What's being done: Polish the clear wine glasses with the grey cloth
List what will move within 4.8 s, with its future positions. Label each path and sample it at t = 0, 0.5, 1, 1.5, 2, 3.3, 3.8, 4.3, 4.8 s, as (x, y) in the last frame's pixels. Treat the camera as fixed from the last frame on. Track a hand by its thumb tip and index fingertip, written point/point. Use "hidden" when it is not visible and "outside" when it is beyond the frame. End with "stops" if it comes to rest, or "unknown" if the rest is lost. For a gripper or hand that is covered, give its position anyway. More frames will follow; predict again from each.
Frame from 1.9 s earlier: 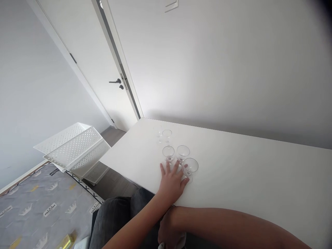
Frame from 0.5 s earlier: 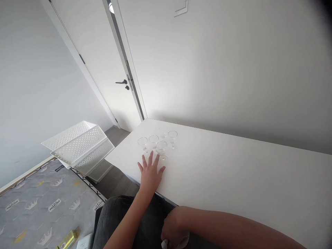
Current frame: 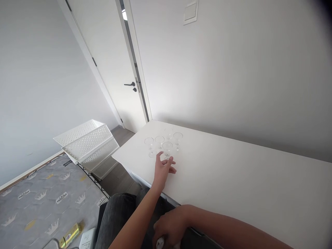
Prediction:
grey cloth: (162, 243) (225, 154) (224, 146) (218, 147) (218, 147) (212, 156) (221, 153) (223, 150) (225, 150)
clear wine glass: (168, 150) (192, 161) (207, 138) (204, 138) (205, 138) (201, 136) (201, 136) (211, 141) (210, 139)
left hand: (172, 155)/(164, 152) (188, 158)/(191, 154) (212, 135)/(210, 130) (213, 142)/(204, 132) (213, 141)/(206, 133) (207, 138)/(200, 130) (208, 140)/(202, 131) (215, 143)/(214, 135) (214, 143)/(216, 136)
right hand: outside (234, 153)/(232, 153) (229, 149)/(236, 145) (228, 151)/(230, 144) (233, 144)/(230, 146) (219, 152)/(219, 153) (229, 146)/(229, 147) (224, 147)/(228, 146) (224, 150)/(234, 136)

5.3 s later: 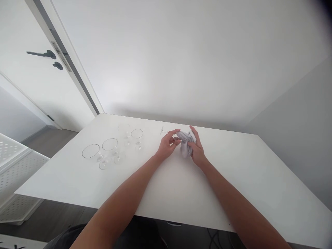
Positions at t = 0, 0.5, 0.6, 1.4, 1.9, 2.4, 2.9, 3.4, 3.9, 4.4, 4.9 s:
grey cloth: (186, 143) (183, 143) (184, 141) (199, 137) (191, 137) (193, 138) (193, 141) (181, 144) (179, 150) (197, 137) (190, 137)
clear wine glass: (174, 136) (174, 136) (172, 137) (186, 139) (185, 140) (189, 144) (186, 138) (185, 134) (174, 137) (173, 135) (174, 138)
left hand: (180, 139)/(180, 131) (181, 140)/(180, 131) (181, 139)/(179, 131) (183, 143)/(179, 149) (184, 141)/(180, 149) (188, 151)/(181, 157) (186, 145)/(183, 152) (186, 148)/(184, 150) (178, 137)/(178, 131) (179, 139)/(173, 129) (182, 145)/(176, 133)
right hand: (186, 142)/(189, 127) (183, 145)/(184, 130) (182, 143)/(185, 131) (204, 132)/(207, 130) (201, 135)/(194, 125) (193, 143)/(187, 139) (197, 134)/(190, 131) (184, 139)/(182, 133) (179, 142)/(176, 145) (196, 134)/(198, 134) (189, 135)/(190, 133)

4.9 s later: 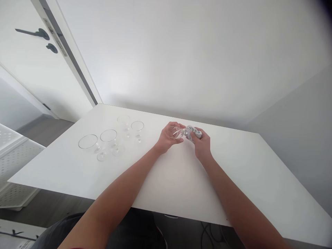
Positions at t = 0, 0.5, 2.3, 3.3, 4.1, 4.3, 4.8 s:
grey cloth: (192, 132) (190, 134) (196, 157) (181, 153) (180, 135) (179, 139) (178, 137)
clear wine glass: (177, 132) (177, 132) (211, 134) stops
clear wine glass: (138, 130) (138, 130) (138, 130) (138, 130) (165, 131) (167, 133) (167, 135)
left hand: (185, 139)/(178, 128) (185, 139)/(180, 126) (179, 141)/(174, 144) (137, 135)/(143, 133) (172, 134)/(168, 124) (175, 137)/(175, 129) (175, 140)/(175, 132)
right hand: (191, 130)/(192, 128) (189, 132)/(189, 130) (192, 144)/(193, 148) (184, 134)/(182, 141) (180, 140)/(182, 131) (173, 147)/(186, 124) (179, 142)/(181, 127)

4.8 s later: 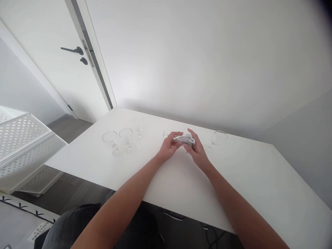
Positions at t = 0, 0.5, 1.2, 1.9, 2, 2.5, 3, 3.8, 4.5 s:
grey cloth: (186, 140) (195, 140) (205, 136) (196, 140) (191, 137) (200, 138) (196, 141) (181, 151) (181, 151)
clear wine glass: (176, 138) (183, 139) (191, 140) (191, 142) (186, 138) (189, 141) (192, 144) (178, 140) (178, 139)
left hand: (183, 142)/(183, 135) (185, 146)/(190, 135) (185, 143)/(181, 149) (185, 143)/(181, 149) (181, 139)/(178, 147) (185, 143)/(180, 150) (187, 146)/(183, 152) (181, 138)/(181, 131) (181, 137)/(181, 131)
right hand: (186, 144)/(189, 131) (190, 143)/(194, 133) (203, 142)/(210, 132) (208, 135)/(194, 132) (203, 137)/(193, 130) (188, 146)/(181, 140) (206, 135)/(196, 131) (184, 143)/(182, 148) (180, 147)/(182, 151)

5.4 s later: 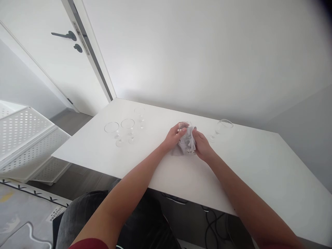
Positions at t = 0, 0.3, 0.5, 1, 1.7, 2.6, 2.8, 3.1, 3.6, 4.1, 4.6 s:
clear wine glass: (185, 132) (188, 133) (190, 133) (192, 134) (189, 134) (191, 133) (190, 133) (184, 127) (183, 128) (183, 126) (181, 125)
left hand: (187, 128)/(190, 127) (186, 129)/(191, 122) (186, 128)/(190, 122) (187, 128)/(192, 123) (184, 126)/(191, 121) (187, 129)/(191, 121) (185, 128)/(192, 123) (183, 127)/(185, 118) (183, 127)/(184, 118) (183, 127)/(183, 119) (180, 126)/(183, 118)
right hand: (193, 130)/(185, 133) (195, 128)/(185, 128) (195, 128)/(188, 125) (201, 125)/(190, 130) (197, 126)/(186, 129) (198, 126)/(187, 133) (198, 127)/(184, 134) (192, 130)/(186, 137) (187, 134)/(185, 139) stops

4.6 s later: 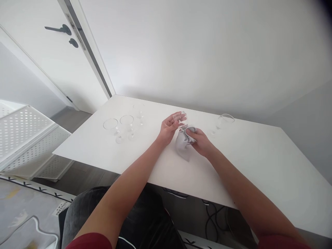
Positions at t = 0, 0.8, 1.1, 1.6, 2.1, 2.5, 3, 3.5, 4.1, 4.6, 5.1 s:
grey cloth: (185, 142) (188, 128) (191, 133) (198, 132) (194, 131) (185, 149) (185, 154) (190, 150) (184, 142) (186, 150) (186, 151)
clear wine glass: (181, 120) (180, 121) (182, 125) (184, 123) (178, 120) (180, 123) (182, 124) (202, 121) (207, 120) stops
left hand: (179, 121)/(182, 114) (182, 124)/(177, 112) (188, 137)/(187, 120) (187, 131)/(186, 116) (183, 123)/(180, 111) (188, 126)/(183, 114) (190, 127)/(183, 110) (186, 123)/(184, 117) (152, 111)/(160, 115) (134, 115)/(147, 111) (132, 118)/(146, 111)
right hand: (186, 130)/(184, 133) (200, 120)/(192, 121) (197, 123)/(195, 124) (201, 124)/(199, 126) (200, 128)/(198, 130) (186, 151)/(178, 150) (186, 146)/(175, 135) (193, 141)/(193, 132) (184, 134)/(182, 137) (188, 138)/(192, 141) (188, 139)/(192, 141)

